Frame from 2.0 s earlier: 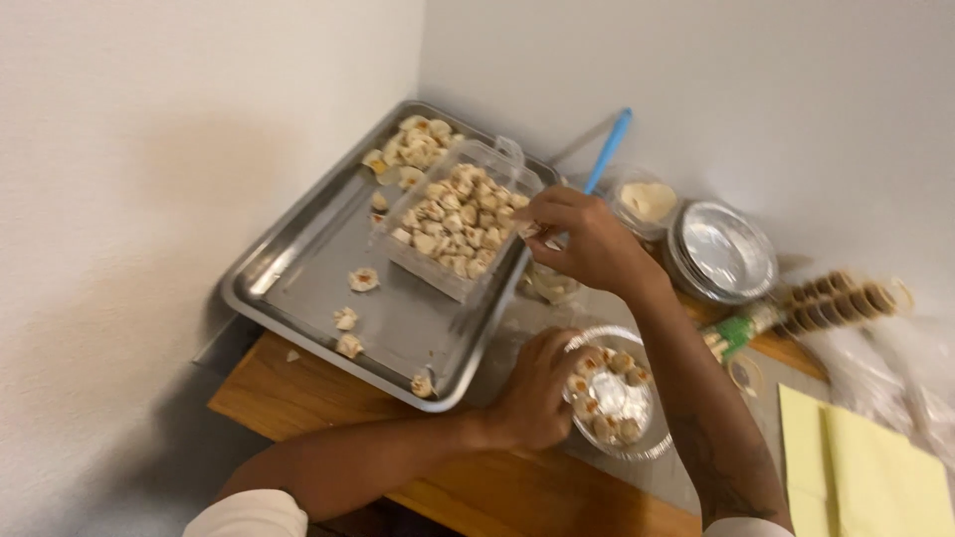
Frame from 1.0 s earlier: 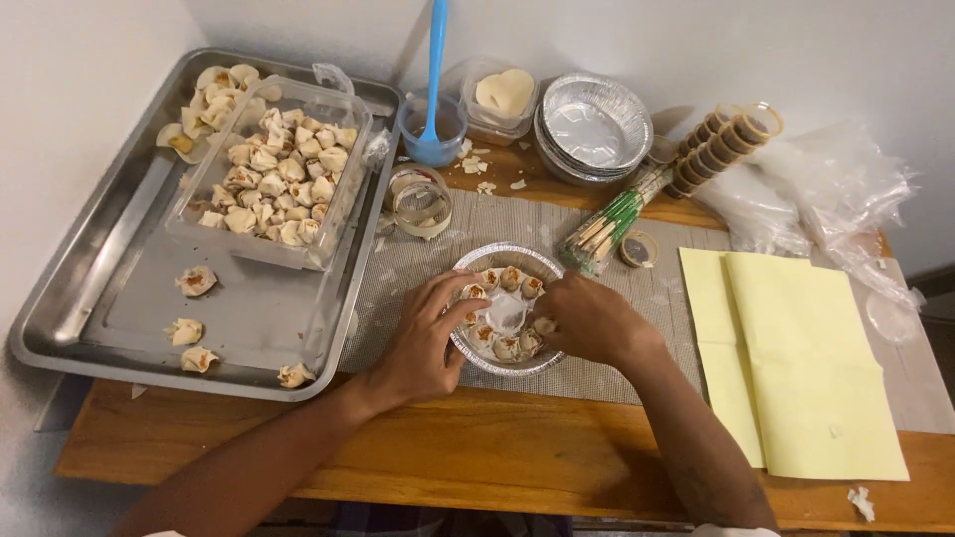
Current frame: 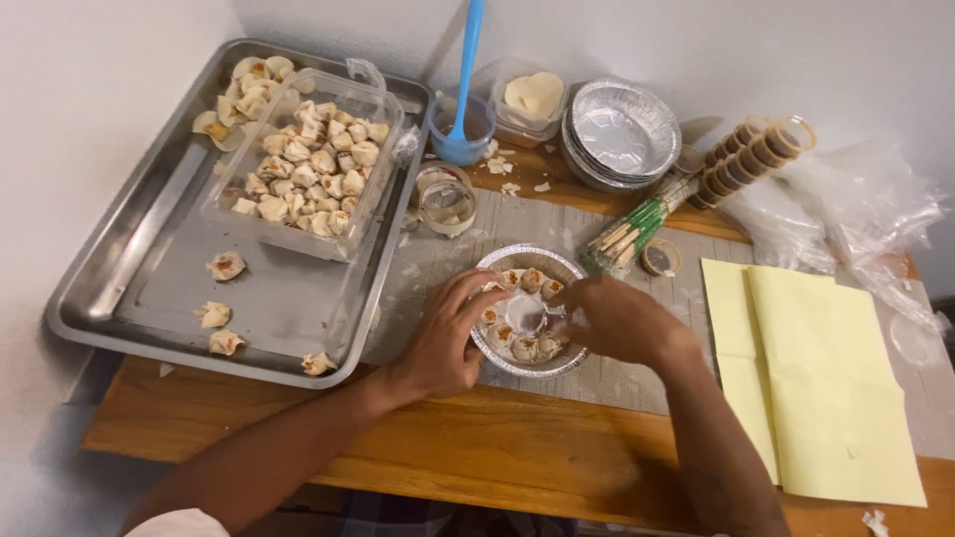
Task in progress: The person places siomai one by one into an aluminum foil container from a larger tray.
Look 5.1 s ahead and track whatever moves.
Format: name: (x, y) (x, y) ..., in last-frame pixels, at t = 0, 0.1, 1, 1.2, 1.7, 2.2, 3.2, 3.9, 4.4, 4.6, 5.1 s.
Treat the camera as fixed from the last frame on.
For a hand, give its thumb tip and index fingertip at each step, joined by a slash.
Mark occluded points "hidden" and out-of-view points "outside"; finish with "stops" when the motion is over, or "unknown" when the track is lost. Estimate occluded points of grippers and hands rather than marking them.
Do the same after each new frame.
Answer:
siomai dumpling: hidden hidden hidden (344, 115) (395, 158) (564, 289) (560, 311) hidden hidden hidden hidden
left hand: (465, 358)/(510, 296) (468, 353)/(508, 295) (462, 354)/(491, 307) (464, 353)/(490, 307) (456, 356)/(489, 304) (466, 348)/(506, 309) (460, 349)/(507, 305) (523, 298)/(532, 274) (527, 294)/(517, 284) (523, 295)/(516, 280) (519, 306)/(507, 280)
right hand: (562, 334)/(551, 322) (568, 311)/(554, 292) (356, 124)/(344, 120) (364, 144)/(338, 114) (409, 170)/(395, 161) (565, 300)/(555, 280) (562, 324)/(551, 314) (556, 307)/(555, 286) (547, 300)/(553, 283) (542, 300)/(538, 268) (529, 294)/(533, 270)

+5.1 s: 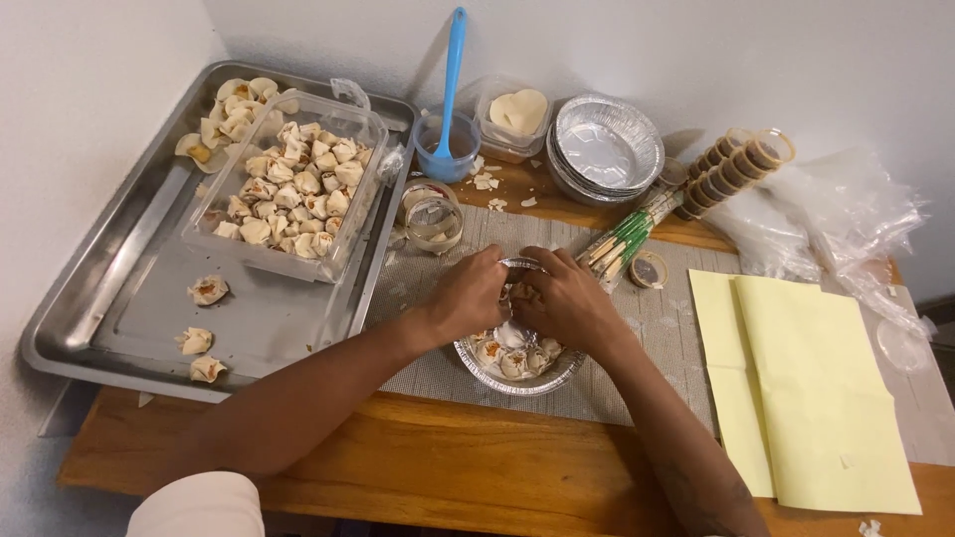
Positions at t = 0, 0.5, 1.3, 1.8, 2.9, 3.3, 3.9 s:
left hand: (507, 322)/(495, 295) (493, 317)/(489, 287) (499, 304)/(504, 288) (489, 304)/(507, 305) (488, 267)/(507, 276) (490, 280)/(502, 284) (487, 283)/(498, 285)
right hand: (517, 309)/(520, 285) (528, 313)/(532, 297) (569, 317)/(559, 301) (561, 330)/(547, 317) (557, 283)/(532, 275) (560, 301)/(535, 303) (576, 321)/(559, 327)

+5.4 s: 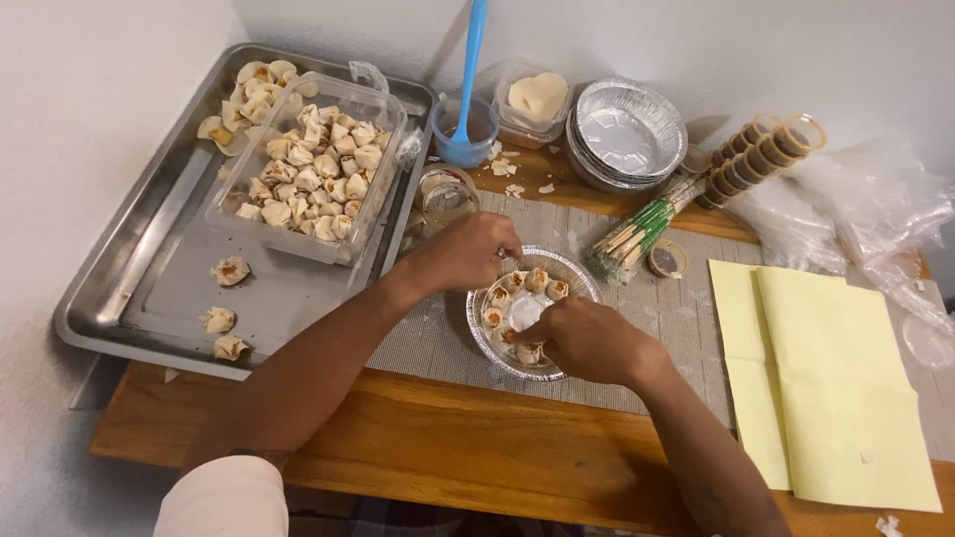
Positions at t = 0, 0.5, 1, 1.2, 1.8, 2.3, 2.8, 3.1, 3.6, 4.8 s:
left hand: (495, 258)/(515, 267) (491, 254)/(511, 261) (507, 262)/(514, 266) (520, 289)/(512, 267) (509, 301)/(496, 280) (502, 286)/(488, 270) (503, 280)/(489, 266) (495, 267)/(505, 270) (470, 296)/(496, 296) (485, 325)/(490, 320)
right hand: (551, 341)/(519, 346) (541, 313)/(499, 296) (548, 306)/(530, 294) (556, 293)/(550, 262) (545, 298)/(546, 268) (551, 299)/(561, 284) (546, 300)/(561, 287) (569, 289)/(567, 271) (563, 320)/(551, 310) (544, 341)/(544, 335)

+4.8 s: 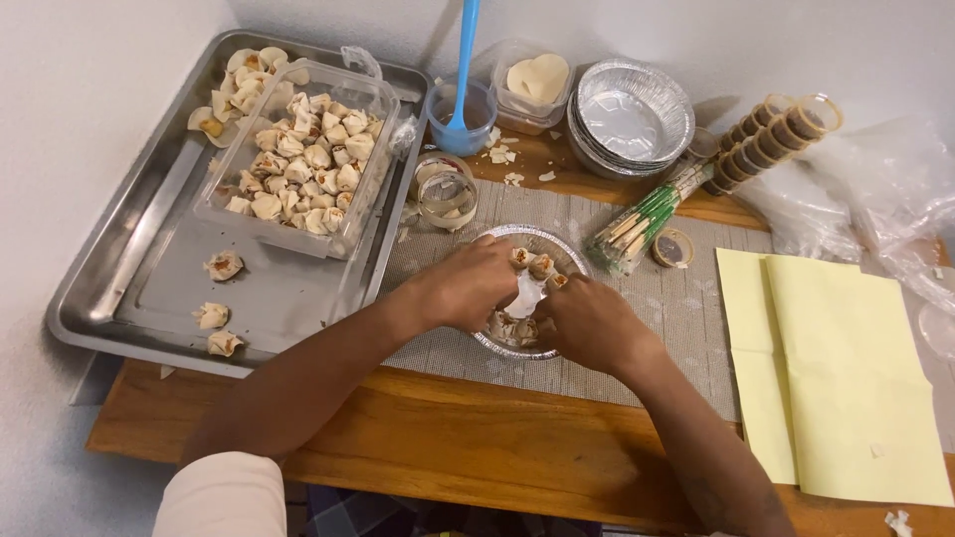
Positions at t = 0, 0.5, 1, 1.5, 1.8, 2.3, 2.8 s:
left hand: (481, 318)/(486, 314) (492, 335)/(488, 316) (497, 348)/(499, 326) (520, 342)/(513, 314) (522, 345)/(515, 317) (517, 377)/(520, 346) (545, 367)/(545, 306)
right hand: (543, 334)/(543, 327) (543, 344)/(531, 309) (527, 359)/(534, 333) (528, 361)/(533, 337) (530, 361)/(535, 344) (668, 183)/(668, 164) (792, 120)/(881, 73)

